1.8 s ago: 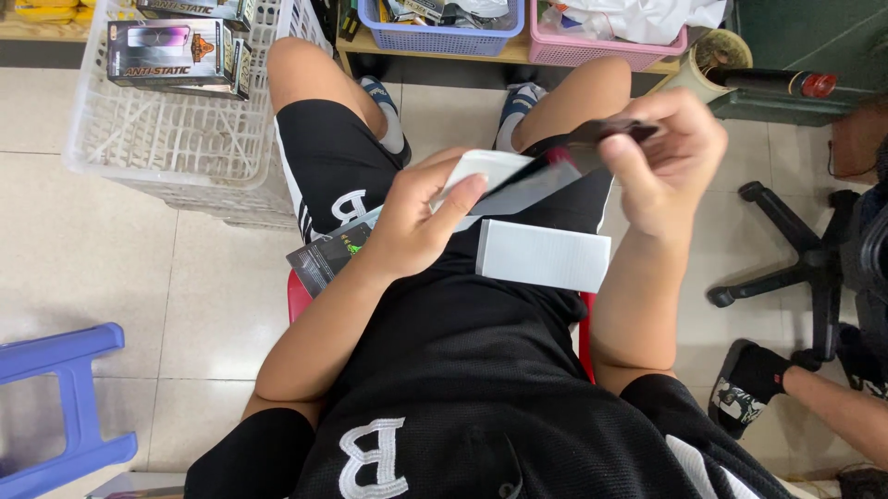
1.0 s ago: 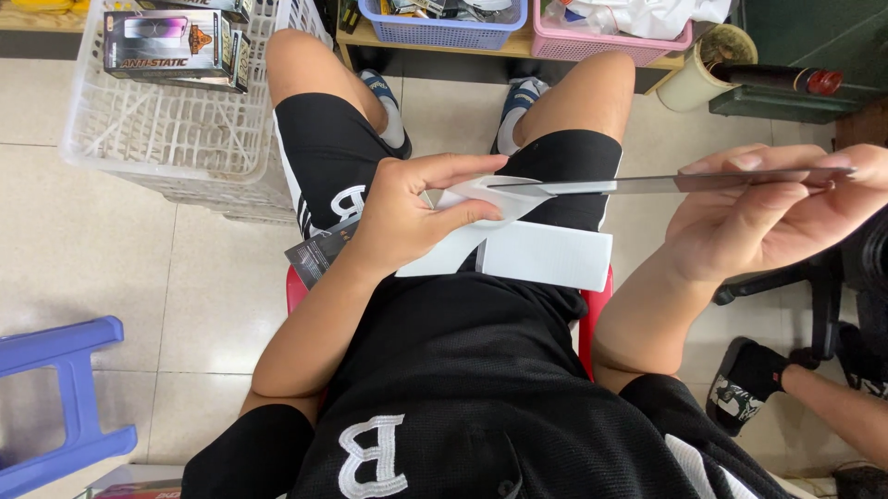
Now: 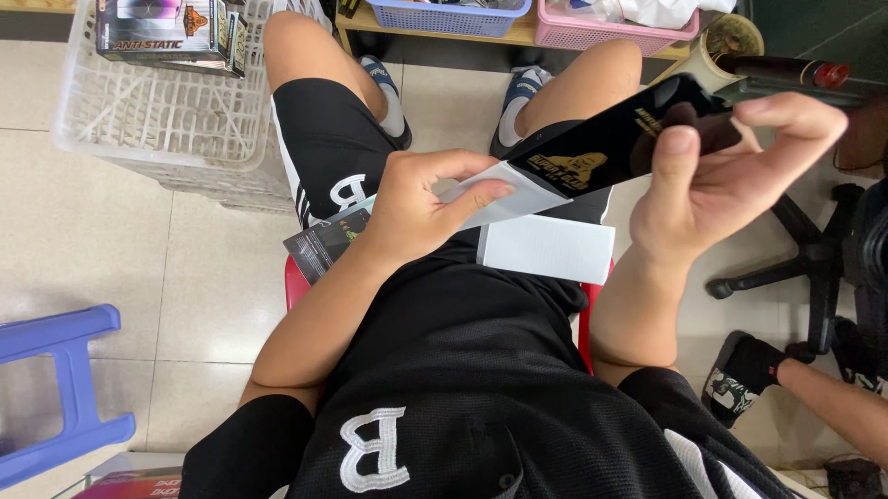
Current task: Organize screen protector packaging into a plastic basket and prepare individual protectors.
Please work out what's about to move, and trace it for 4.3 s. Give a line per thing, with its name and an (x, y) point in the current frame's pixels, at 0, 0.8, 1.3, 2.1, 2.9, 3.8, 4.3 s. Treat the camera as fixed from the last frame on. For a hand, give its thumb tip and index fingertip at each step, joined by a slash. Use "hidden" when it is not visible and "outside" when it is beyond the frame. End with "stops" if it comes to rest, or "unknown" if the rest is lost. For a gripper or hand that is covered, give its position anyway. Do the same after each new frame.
anti-static screen protector box: (333, 240) (333, 240) (333, 240) (333, 240) (379, 224) (339, 194) (321, 210)
black glass screen protector: (617, 143) (528, 142) (488, 143) hidden hidden hidden hidden
white paper sleeve: (497, 198) (480, 193) (449, 189) (386, 169) (524, 135) (553, 135) (529, 140)
left hand: (506, 195)/(507, 177) (485, 174)/(488, 157) (464, 163)/(462, 148) (393, 159)/(381, 133) (394, 279)/(381, 181) (282, 191)/(381, 161) (275, 245)/(354, 170)
right hand: (681, 121)/(751, 108) (576, 146)/(600, 123) (529, 150)/(529, 140) (451, 169)/(447, 146) (581, 100)/(596, 80) (663, 73)/(667, 49) (630, 74)/(644, 41)

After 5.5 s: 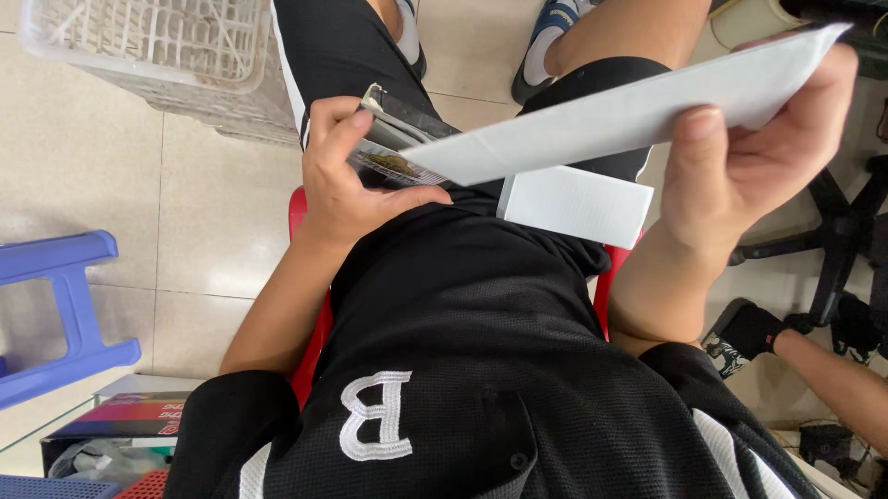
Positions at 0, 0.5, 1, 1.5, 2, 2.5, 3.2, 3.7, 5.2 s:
anti-static screen protector box: (400, 150) (438, 168) (435, 166) (437, 165) (458, 174) (449, 173) (390, 192) (345, 198) (345, 198)
white paper sleeve: (624, 114) (555, 170) (575, 171) (532, 173) (533, 190) hidden hidden hidden hidden
white paper sleeve: hidden hidden hidden hidden hidden hidden (615, 195) (591, 240) (523, 221)
left hand: (446, 200)/(354, 111) (432, 193)/(405, 176) (440, 201)/(393, 172) (443, 200)/(393, 167) (455, 198)/(417, 169) (452, 203)/(424, 148) (411, 178)/(408, 124) (552, 318)/(617, 171) (526, 276)/(584, 203)
right hand: (703, 129)/(765, 75) (643, 146)/(699, 124) (686, 162)/(719, 138) (586, 149)/(615, 149) (613, 187)/(600, 181) (573, 213)/(571, 141) (626, 203)/(657, 159) (640, 222)/(698, 162) (577, 213)/(595, 185)

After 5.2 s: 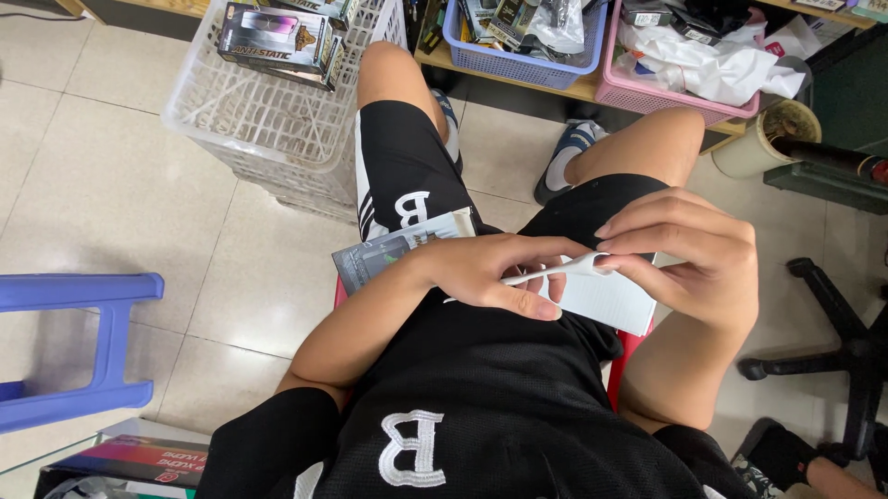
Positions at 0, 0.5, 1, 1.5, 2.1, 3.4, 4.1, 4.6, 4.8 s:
white paper sleeve: (548, 272) (549, 261) (545, 220) (543, 252) (444, 103) (541, 201) (533, 219) stops
black glass screen protector: hidden (624, 244) (641, 284) (573, 262) (498, 137) (585, 220) (730, 231) (714, 234) (703, 232)
left hand: (550, 317)/(598, 264) (551, 295)/(591, 256) (551, 261)/(584, 203) (550, 282)/(601, 261) (436, 120)/(532, 129) (550, 209)/(587, 246) (537, 217)/(537, 187) (546, 230)/(548, 182) (547, 237)/(555, 189)
right hand: (593, 267)/(607, 244) (664, 223)/(684, 215) (734, 242)/(723, 237) (639, 214)/(631, 207) (496, 299)/(462, 238) (616, 194)/(629, 156) outside/(855, 238) (841, 250)/(873, 217) (835, 253)/(868, 220)

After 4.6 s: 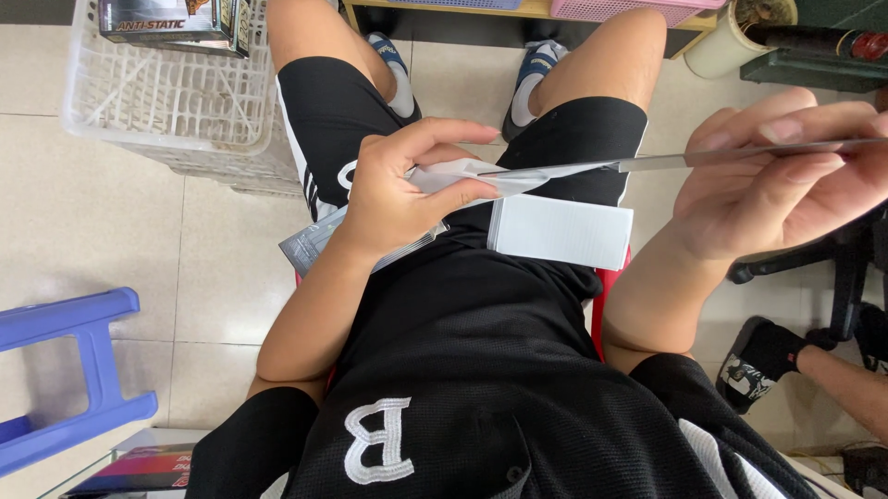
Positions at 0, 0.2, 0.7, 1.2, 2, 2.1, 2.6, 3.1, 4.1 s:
anti-static screen protector box: (322, 241) (322, 241) (322, 241) (322, 241) (322, 241) (322, 241) (322, 241) (322, 241) (381, 196)
white paper sleeve: (472, 177) (479, 181) (484, 183) (465, 171) (437, 182) (436, 182) (477, 194) (467, 211) (524, 170)
black glass screen protector: (680, 161) (668, 160) (636, 139) (544, 125) hidden hidden hidden hidden hidden
left hand: (492, 187)/(483, 132) (495, 194)/(494, 139) (492, 181)/(486, 162) (476, 163)/(466, 151) (470, 173)/(467, 157) (472, 177)/(466, 157) (479, 190)/(459, 173) (441, 184)/(432, 160) (406, 220)/(364, 150)
right hand: (823, 160)/(861, 113) (817, 164)/(855, 118) (691, 135)/(772, 100) (578, 152)/(636, 101) (486, 206)/(494, 172) (489, 215)/(495, 176) (522, 165)/(538, 162) (505, 175)/(509, 166) (618, 164)/(637, 163)

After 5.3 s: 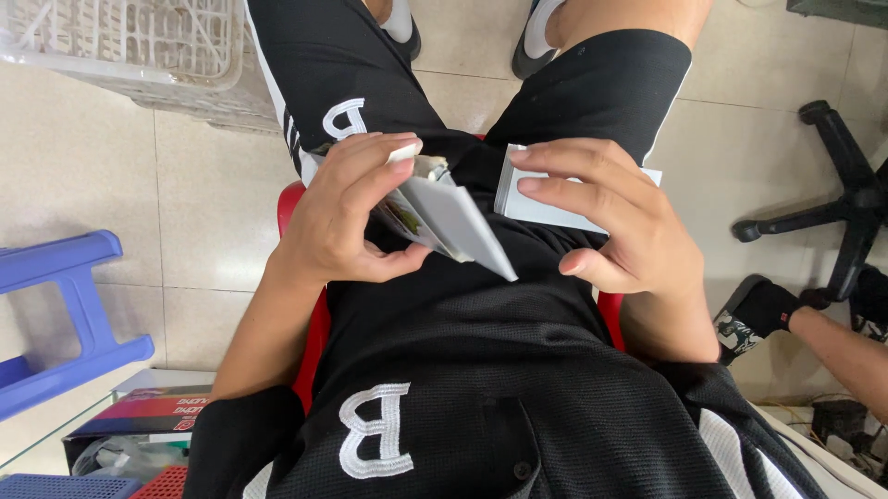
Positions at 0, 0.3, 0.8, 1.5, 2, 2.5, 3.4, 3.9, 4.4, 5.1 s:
anti-static screen protector box: (407, 205) (424, 207) (407, 169) (407, 171) (365, 201) stops
white paper sleeve: hidden hidden (581, 191) (620, 191) (566, 264) (518, 229) (514, 224) (482, 145) (499, 217) (454, 246)
black glass screen protector: hidden hidden hidden hidden hidden hidden (591, 202) (839, 100) (576, 180) (466, 77)
left hand: (431, 230)/(410, 160) (435, 235)/(403, 159) (419, 211)/(428, 101) (433, 213)/(417, 110) (581, 339)/(667, 158) (542, 273)/(600, 173) (539, 272)/(595, 181) (515, 188)/(547, 135) (537, 148)/(615, 181) (372, 43)/(507, 79)
right hand: (555, 272)/(528, 183) (528, 260)/(511, 185) (582, 199)/(607, 124) (663, 185)/(686, 143) (606, 265)/(659, 226) (565, 213)/(601, 209) (606, 196)/(643, 179) outside (682, 60)/(717, 49) (474, 303)/(428, 199)

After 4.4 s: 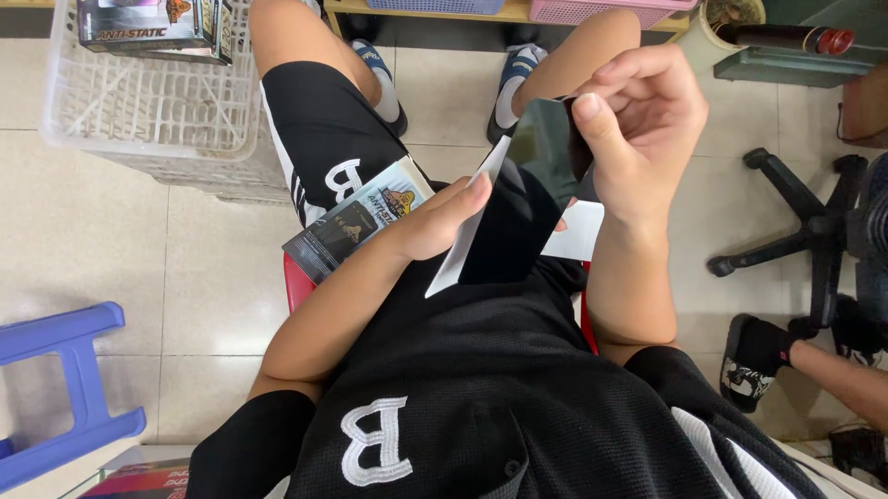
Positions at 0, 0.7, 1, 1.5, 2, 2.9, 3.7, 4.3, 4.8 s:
white paper sleeve: (465, 229) (428, 255) (425, 264) (441, 263) (465, 141) (479, 163) (450, 179) (464, 180) (455, 170)
black glass screen protector: (524, 194) (424, 119) (425, 113) (451, 134) (498, 179) (691, 125) (648, 156) (642, 148) (636, 147)
left hand: (484, 167)/(558, 194) (352, 101)/(457, 119) (359, 100)/(444, 128) (386, 107)/(470, 96) (456, 132)/(536, 173) (492, 178)/(493, 163) (477, 187)/(470, 166) (486, 189)/(461, 164) (481, 182)/(462, 148)
right hand: (584, 96)/(610, 86) (448, 298)/(403, 215) (428, 323)/(380, 238) (481, 278)/(413, 160) (587, 80)/(510, 45) (837, 87)/(794, 81) (826, 149)/(780, 129) (818, 157)/(775, 132) (777, 157)/(769, 126)

